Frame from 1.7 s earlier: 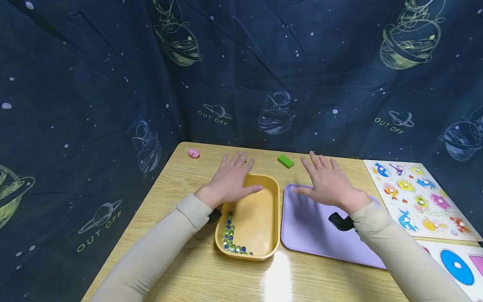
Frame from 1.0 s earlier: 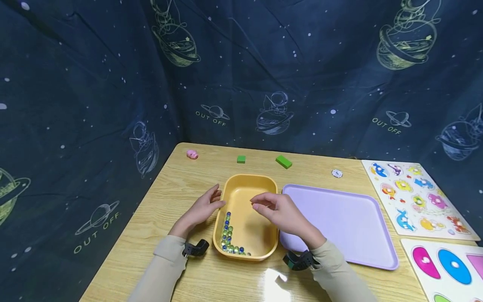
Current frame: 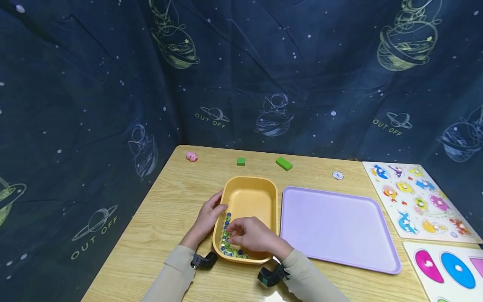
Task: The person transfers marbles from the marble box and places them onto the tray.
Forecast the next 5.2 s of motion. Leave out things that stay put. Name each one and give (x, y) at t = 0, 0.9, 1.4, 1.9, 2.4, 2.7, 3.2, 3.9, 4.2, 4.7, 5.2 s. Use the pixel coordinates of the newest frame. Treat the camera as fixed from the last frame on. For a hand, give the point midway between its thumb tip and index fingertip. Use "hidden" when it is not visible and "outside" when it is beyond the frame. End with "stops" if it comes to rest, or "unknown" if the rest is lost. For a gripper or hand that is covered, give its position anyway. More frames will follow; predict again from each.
green glass marble: hidden hidden hidden hidden (280, 187) (294, 187) (294, 195) (290, 197) (286, 196) stops
right hand: (222, 236) (222, 252) (221, 253) (225, 228) (270, 188) (285, 186) (285, 194) (284, 195) (283, 193) (269, 188) (227, 223)

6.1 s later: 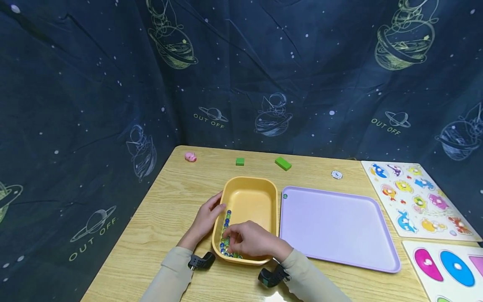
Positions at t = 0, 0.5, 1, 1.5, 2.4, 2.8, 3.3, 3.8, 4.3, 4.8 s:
blue glass marble: hidden hidden hidden hidden (270, 192) (296, 186) (299, 195) (297, 198) (286, 192) (286, 192)
right hand: (219, 244) (223, 252) (225, 254) (221, 235) (260, 193) (286, 186) (291, 193) (289, 196) (278, 186) (240, 200)

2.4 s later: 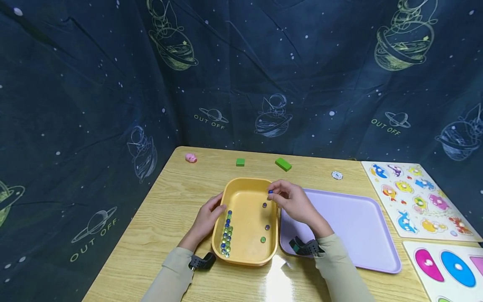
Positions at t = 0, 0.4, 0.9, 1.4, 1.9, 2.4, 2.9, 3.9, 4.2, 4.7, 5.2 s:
blue glass marble: (270, 192) (296, 186) (299, 195) (297, 198) (287, 192) stops
right hand: (261, 194) (286, 186) (291, 194) (289, 196) (279, 186) (241, 200) (223, 218) (220, 243) (221, 251) stops

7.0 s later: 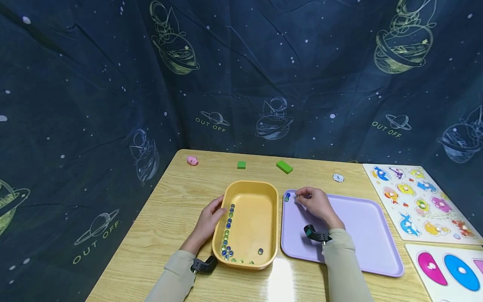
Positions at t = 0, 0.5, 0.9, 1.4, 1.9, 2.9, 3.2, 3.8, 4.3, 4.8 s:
right hand: (289, 197) (287, 199) (285, 192) (253, 196) (223, 222) (221, 239) (220, 245) (219, 254) stops

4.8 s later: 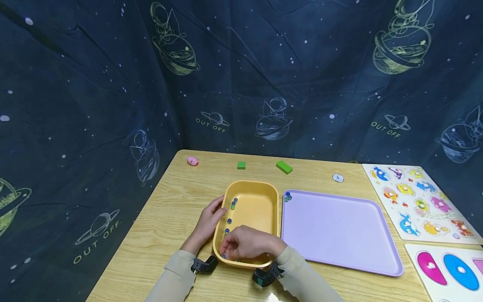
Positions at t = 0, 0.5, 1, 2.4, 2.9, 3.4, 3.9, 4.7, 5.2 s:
blue glass marble: hidden hidden hidden (303, 196) (300, 200) (286, 224) stops
right hand: (220, 255) (219, 253) (233, 225) (293, 196) (292, 199) (291, 198) (281, 191) (244, 208) (224, 234)

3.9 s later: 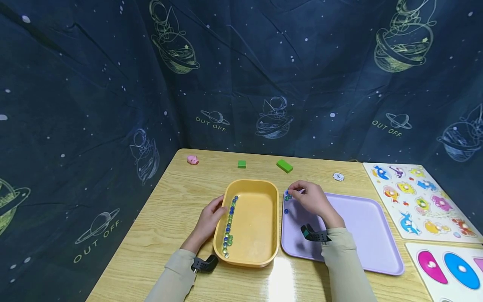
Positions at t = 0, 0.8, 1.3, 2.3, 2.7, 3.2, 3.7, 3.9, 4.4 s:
green glass marble: hidden hidden hidden hidden hidden hidden (272, 198) (289, 192) (308, 195)
right hand: (282, 190) (244, 207) (224, 233) (221, 253) (221, 254) (227, 234) (264, 199) (281, 192) (299, 195)

